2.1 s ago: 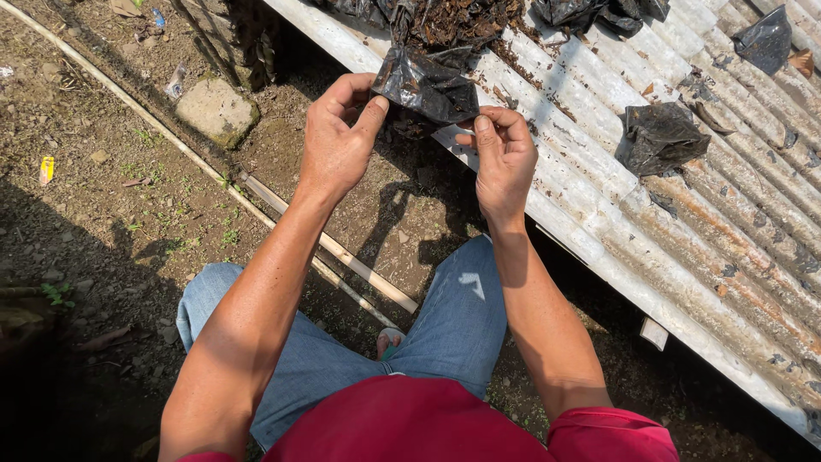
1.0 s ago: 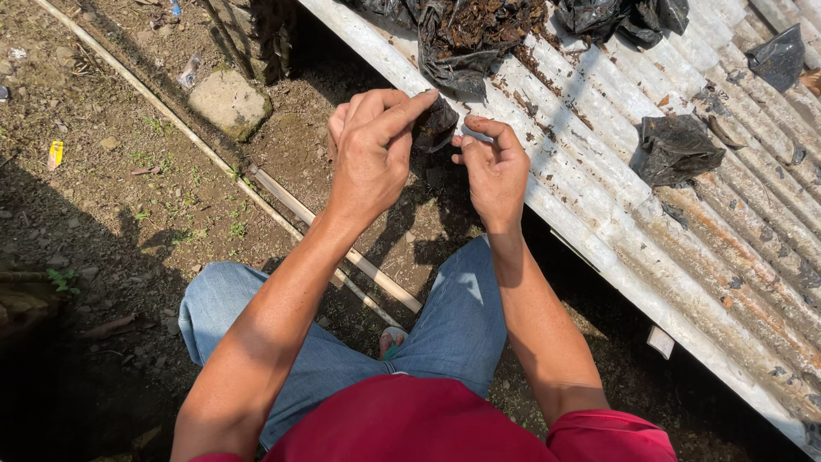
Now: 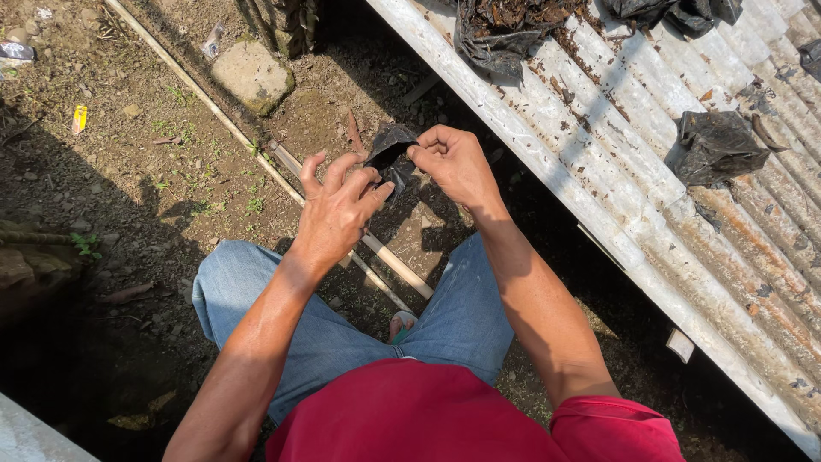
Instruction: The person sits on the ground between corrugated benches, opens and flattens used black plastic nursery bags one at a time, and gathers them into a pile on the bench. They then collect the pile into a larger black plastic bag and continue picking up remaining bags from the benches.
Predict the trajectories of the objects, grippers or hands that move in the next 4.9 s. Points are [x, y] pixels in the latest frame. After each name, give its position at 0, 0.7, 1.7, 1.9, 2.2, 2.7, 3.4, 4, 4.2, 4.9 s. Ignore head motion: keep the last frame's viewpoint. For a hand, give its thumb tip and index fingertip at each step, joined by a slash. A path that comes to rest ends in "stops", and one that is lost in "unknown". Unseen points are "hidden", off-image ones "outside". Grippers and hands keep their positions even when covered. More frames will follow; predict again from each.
small black plastic nursery bag: [391, 154] [399, 161] [488, 149] [482, 146] [543, 94] [642, 104] [626, 106] [648, 90] [594, 97] [690, 78]
left hand: [369, 200]/[389, 186] [364, 193]/[381, 182] [439, 137]/[457, 146] [442, 130]/[448, 129] [512, 81]/[495, 57] [607, 98]/[601, 42] [367, 205]/[345, 180] [349, 207]/[329, 189] [352, 209]/[333, 189] [354, 213]/[334, 194]
right hand: [409, 151]/[415, 156] [433, 153]/[430, 147] [527, 142]/[524, 136] [522, 158]/[518, 149] [638, 129]/[642, 95] [686, 100]/[686, 106] [658, 114]/[653, 125] [677, 107]/[667, 115] [627, 114]/[623, 123] [706, 110]/[698, 119]

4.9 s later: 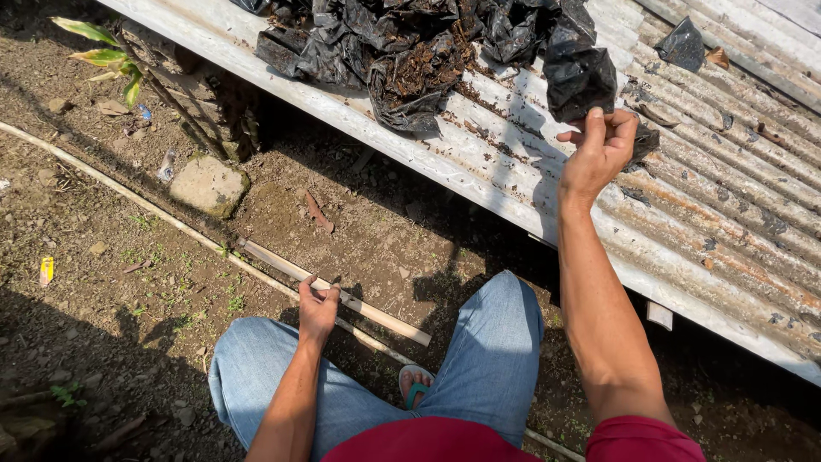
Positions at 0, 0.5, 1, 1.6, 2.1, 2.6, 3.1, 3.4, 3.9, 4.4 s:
small black plastic nursery bag: [580, 85] [580, 87] [542, 116] [464, 140] [400, 209] [380, 216] [365, 221] [365, 226] [369, 230] [324, 206]
left hand: [340, 272]/[317, 261] [339, 275]/[314, 264] [340, 273]/[316, 261] [385, 222]/[386, 211] [378, 236]/[375, 217] [360, 241]/[360, 221] [331, 249]/[354, 211] [328, 245]/[354, 210] [330, 245]/[357, 210] [303, 243]/[311, 215]
right hand: [602, 105]/[599, 113] [597, 111]/[595, 119] [569, 120]/[571, 129] [476, 194]/[482, 192] [419, 243]/[422, 235] [387, 234]/[386, 224] [374, 274]/[369, 259] [371, 277]/[368, 267] [376, 279]/[372, 267] [380, 256]/[387, 232]

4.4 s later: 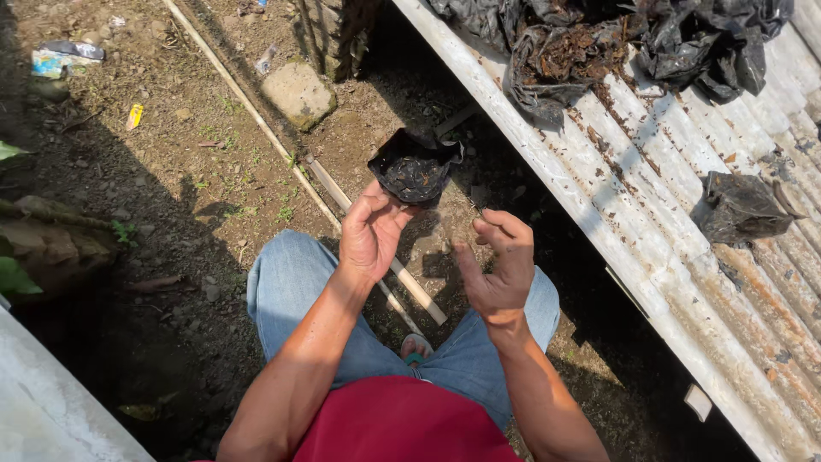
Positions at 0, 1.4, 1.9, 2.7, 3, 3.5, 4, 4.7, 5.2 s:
small black plastic nursery bag: [414, 168] outside hidden hidden hidden outside stops
larger black plastic bag stuffed with bags: hidden outside outside outside [205, 97] [209, 158] [248, 163] [238, 198] [320, 183]
flat folded black nursery bag: hidden hidden hidden hidden hidden hidden [246, 126] [289, 111] outside
left hand: [384, 198]/[401, 173] [97, 441]/outside [279, 203]/[248, 188] [284, 190]/[273, 178] [226, 169]/[243, 156] [198, 188]/[224, 155] [213, 191]/[240, 165] [192, 201]/[233, 173] [276, 166]/[322, 151]
right hand: [457, 242]/[477, 223] [330, 156]/[323, 139] outside outside [260, 112]/[239, 97] [250, 152]/[234, 132] [266, 108]/[270, 109] [325, 87]/[343, 102] [336, 182]/[333, 162]

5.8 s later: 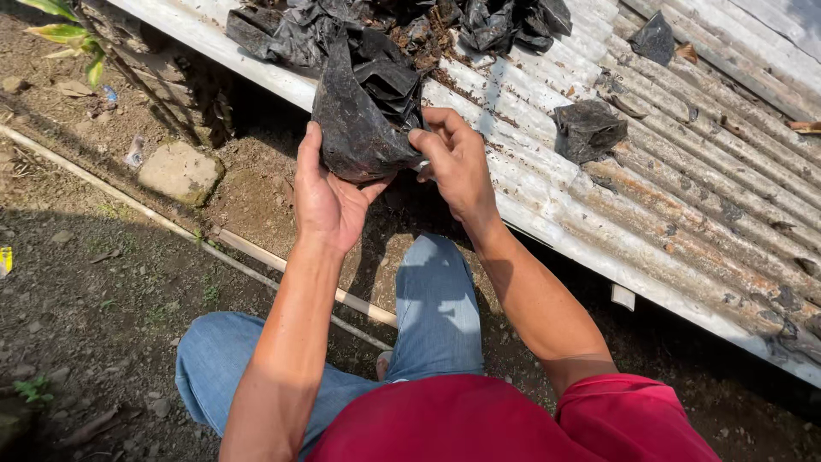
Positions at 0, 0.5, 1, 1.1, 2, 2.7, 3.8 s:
larger black plastic bag stuffed with bags: [366, 109] [634, 116] [663, 94] [635, 86] [485, 26] outside hidden
left hand: [309, 129]/[357, 115] [444, 74]/[424, 67] [408, 60]/[420, 51] [431, 65]/[431, 36] [372, 44]/outside [33, 306]/outside unknown
right hand: [417, 135]/[415, 120] [704, 118]/[692, 124] [732, 101]/[718, 104] [698, 89]/[691, 94] [552, 25]/[555, 38] outside unknown

